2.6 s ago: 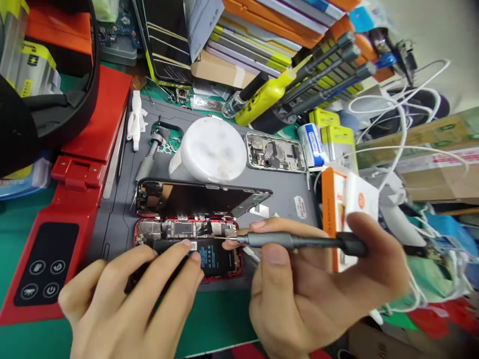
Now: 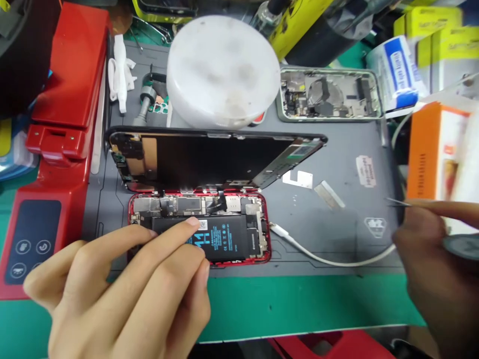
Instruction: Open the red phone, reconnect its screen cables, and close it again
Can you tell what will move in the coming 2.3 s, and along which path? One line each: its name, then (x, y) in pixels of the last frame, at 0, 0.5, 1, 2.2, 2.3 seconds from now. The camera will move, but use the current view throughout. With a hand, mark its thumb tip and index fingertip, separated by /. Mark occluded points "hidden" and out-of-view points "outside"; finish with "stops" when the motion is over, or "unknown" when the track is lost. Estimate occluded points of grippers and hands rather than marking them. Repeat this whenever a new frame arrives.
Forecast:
grey precision screwdriver: hidden hidden (271, 252) (263, 235) (265, 234)
left hand: (174, 269)/(191, 255) (167, 272)/(188, 250) (180, 266)/(196, 268) (178, 268)/(199, 271) (176, 265)/(196, 266)

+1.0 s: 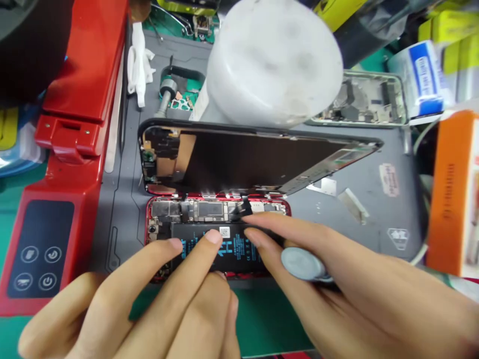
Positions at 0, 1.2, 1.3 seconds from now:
grey precision screwdriver: (308, 266) (299, 247) (300, 246)
right hand: (264, 238)/(244, 222) (255, 229)/(245, 218) (253, 231)/(244, 217)

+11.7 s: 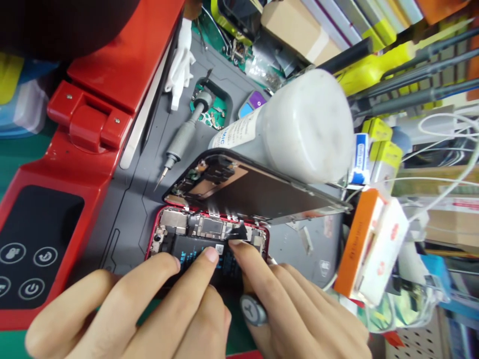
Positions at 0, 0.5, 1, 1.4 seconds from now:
grey precision screwdriver: (254, 311) (255, 308) (258, 319) (244, 307)
right hand: (256, 274)/(236, 237) (252, 268)/(239, 234) (255, 269)/(240, 239) (271, 278)/(236, 239)

